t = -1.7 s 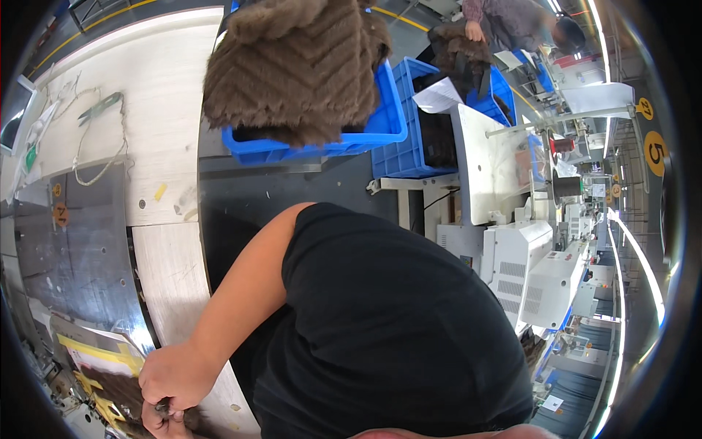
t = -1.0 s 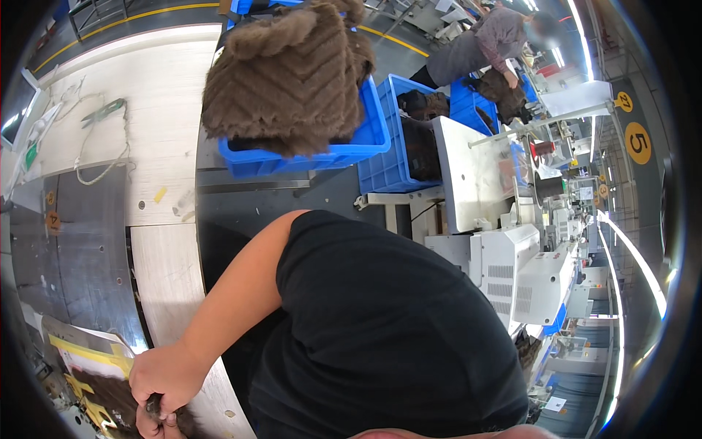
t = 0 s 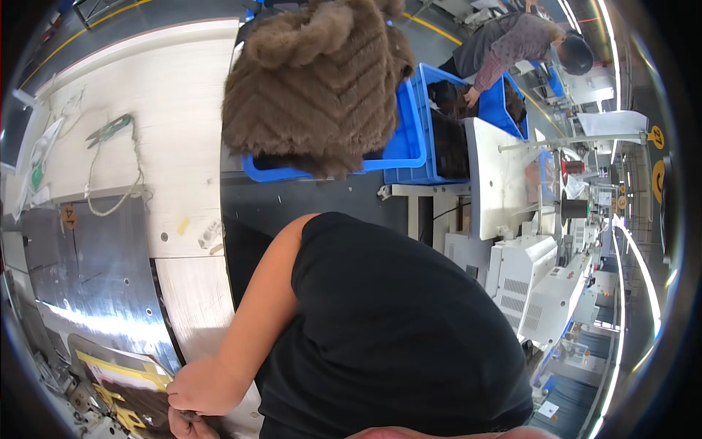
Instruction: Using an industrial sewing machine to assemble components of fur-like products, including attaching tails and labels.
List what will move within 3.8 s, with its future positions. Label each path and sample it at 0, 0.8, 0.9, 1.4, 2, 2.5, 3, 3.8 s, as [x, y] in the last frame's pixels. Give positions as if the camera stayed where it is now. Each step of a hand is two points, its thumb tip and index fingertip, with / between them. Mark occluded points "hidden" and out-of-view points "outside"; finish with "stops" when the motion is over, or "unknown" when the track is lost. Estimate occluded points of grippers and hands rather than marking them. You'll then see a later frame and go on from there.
twisted brown fur handle: [189, 417] [184, 402] [184, 404] [177, 405] [172, 395] hidden hidden hidden
left hand: [189, 411]/[182, 399] [192, 401]/[188, 389] [189, 402]/[186, 393] [184, 401]/[183, 398] [181, 390]/[181, 388] [184, 390]/[176, 375] [180, 367]/[172, 352] [171, 373]/[161, 353]
right hand: [201, 413]/[192, 403] [195, 327]/[207, 314] [195, 322]/[207, 312] [190, 305]/[195, 300] [418, 177]/[424, 174] [322, 255]/[323, 253] [346, 218]/[349, 223] [325, 213]/[325, 215]

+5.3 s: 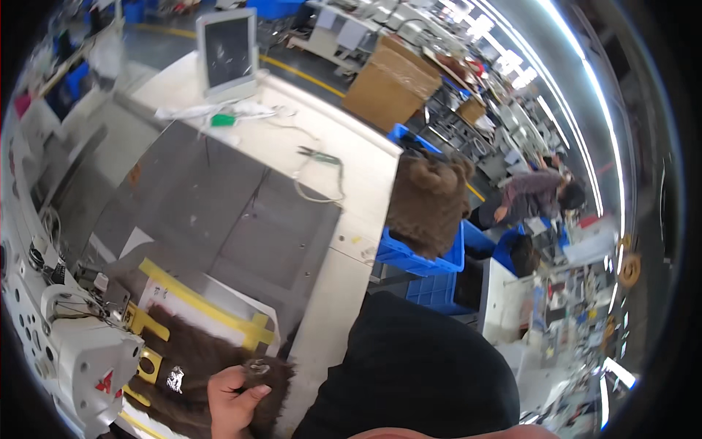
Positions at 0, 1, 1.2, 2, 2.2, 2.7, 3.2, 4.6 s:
twisted brown fur handle: [248, 384] [238, 382] [243, 383] [201, 359] [203, 358] [203, 354] [203, 348] [195, 351]
left hand: [263, 381]/[257, 384] [246, 378]/[236, 378] [247, 376]/[240, 376] [180, 363]/[171, 342] [180, 363]/[170, 339] [170, 352]/[161, 342] [167, 350]/[162, 342] [165, 350]/[159, 339]
right hand: [297, 350]/[291, 341] [294, 373]/[280, 354] [253, 378]/[229, 362] [166, 327]/[161, 317] [156, 325]/[149, 308] [151, 320]/[135, 300] [146, 310]/[141, 300] [165, 319]/[157, 323]

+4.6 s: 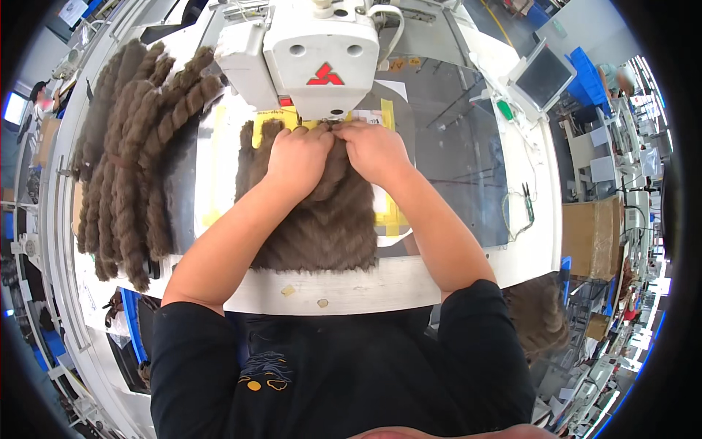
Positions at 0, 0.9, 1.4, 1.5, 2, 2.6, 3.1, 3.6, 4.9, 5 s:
brown fur panel with black straps: [314, 204] [314, 204] [314, 204] [314, 204] [315, 206] [316, 189] [309, 193] [300, 193] [299, 204] [299, 205]
twisted brown fur handle: [330, 178] [338, 175] [340, 185] [340, 186] [335, 180] [329, 168] [313, 165] [290, 173] [307, 189] [307, 191]
left hand: [316, 150]/[322, 142] [324, 150]/[326, 145] [324, 167]/[333, 150] [324, 166]/[333, 149] [315, 164]/[333, 146] [315, 151]/[329, 137] [293, 149]/[311, 128] [284, 143]/[305, 120] [298, 158]/[316, 132] [299, 161]/[317, 135]
right hand: [350, 139]/[337, 135] [358, 135]/[341, 132] [357, 131]/[343, 130] [359, 130]/[343, 129] [359, 130]/[339, 127] [359, 119]/[338, 117] [349, 123]/[326, 114] [341, 149]/[321, 139] [351, 157]/[332, 153] [352, 159]/[333, 156]

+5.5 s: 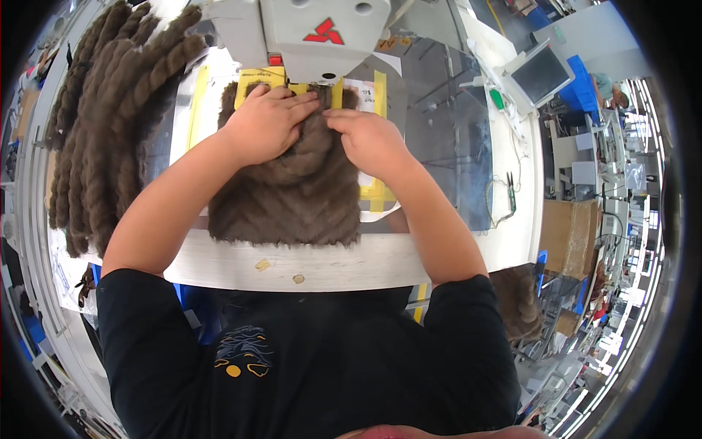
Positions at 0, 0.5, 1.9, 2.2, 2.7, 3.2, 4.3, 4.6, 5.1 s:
brown fur panel with black straps: [288, 176] [289, 177] [486, 269] [513, 313] [492, 300] [496, 307] hidden hidden hidden
twisted brown fur handle: [302, 160] [301, 161] [476, 247] [532, 294] [510, 286] [520, 290] hidden hidden hidden
left hand: [291, 127]/[315, 100] [290, 187]/[271, 177] [345, 230]/[362, 201] [329, 191]/[336, 165] [320, 199]/[327, 178] [325, 201]/[332, 181] [101, 227]/[96, 223] [108, 294]/[108, 296] [140, 312]/[140, 321]
right hand: [349, 132]/[329, 125] [347, 135]/[326, 121] [502, 256]/[511, 240] [539, 345]/[543, 341] [515, 298]/[517, 297] [512, 290]/[514, 295] [498, 195]/[505, 184] [424, 169]/[426, 154] [402, 167]/[404, 155]

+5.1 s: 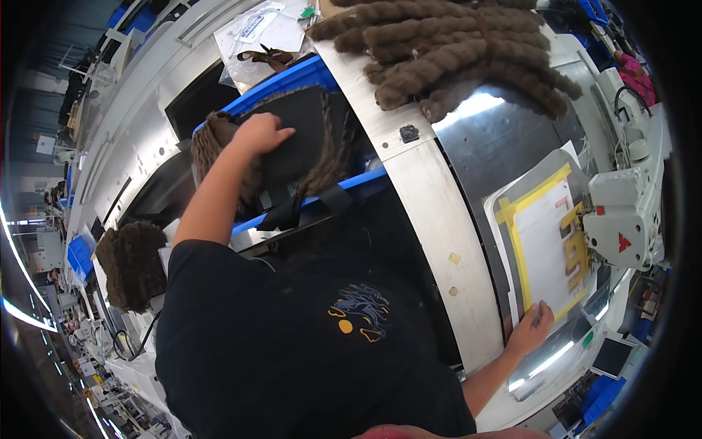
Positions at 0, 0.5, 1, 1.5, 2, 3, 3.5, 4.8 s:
brown fur panel with black straps: [291, 143] [295, 129] [295, 127] [278, 134] [305, 139] [246, 88] [213, 111] [265, 122]
stack of brown fur panels with black straps: [320, 154] [320, 154] [320, 154] [320, 154] [320, 154] [255, 118] [257, 133] [292, 167]
left hand: [292, 133]/[276, 136] [320, 149]/[311, 149] [311, 156]/[298, 157] [269, 136]/[273, 142] [306, 175]/[301, 172] [230, 98]/[239, 96] [203, 69]/[215, 69] [260, 121]/[263, 123]
right hand: [537, 308]/[543, 304] [538, 309]/[541, 305] [538, 308]/[541, 305] [539, 309]/[541, 306] [473, 246]/[480, 231] [280, 107]/[265, 94] [293, 88]/[284, 71] [326, 127]/[327, 122]

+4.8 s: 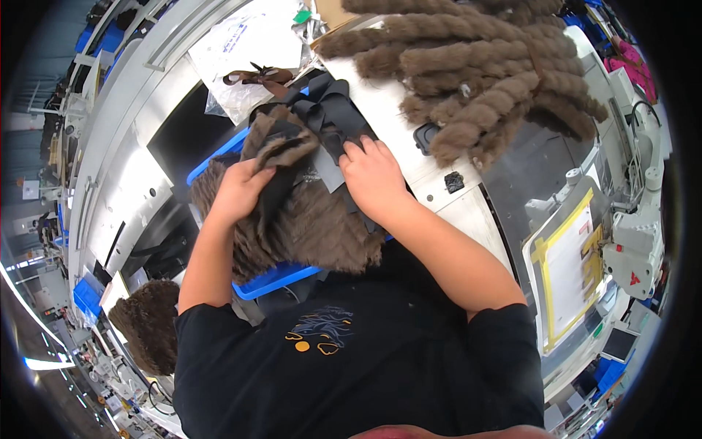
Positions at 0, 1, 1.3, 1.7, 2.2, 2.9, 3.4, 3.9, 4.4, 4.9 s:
brown fur panel with black straps: [274, 165] [363, 218] [298, 221] [132, 249] [378, 215] [546, 317] [557, 328] [541, 327] [524, 305] [530, 296]
brown fur panel with black straps: [294, 148] [392, 252] [378, 203] [325, 197] [391, 278] hidden hidden hidden hidden hidden
stack of brown fur panels with black straps: [320, 222] [304, 234] [304, 234] [304, 234] [304, 234] hidden hidden hidden hidden hidden
left hand: [272, 170]/[274, 168] [370, 162]/[386, 181] [251, 142]/[269, 153] [62, 214]/[74, 181] [419, 178]/[389, 183] [580, 267]/[577, 258] [572, 288]/[582, 284] [565, 293]/[580, 280] [578, 223]/[569, 220] [583, 209]/[579, 202]
right hand: [352, 168]/[351, 160] [380, 200]/[375, 168] [381, 151]/[372, 132] [318, 140]/[301, 131] [479, 223]/[446, 149] [570, 339]/[582, 315] [571, 342]/[586, 322] [570, 321]/[571, 315] [578, 294]/[573, 298] [586, 287]/[581, 300]

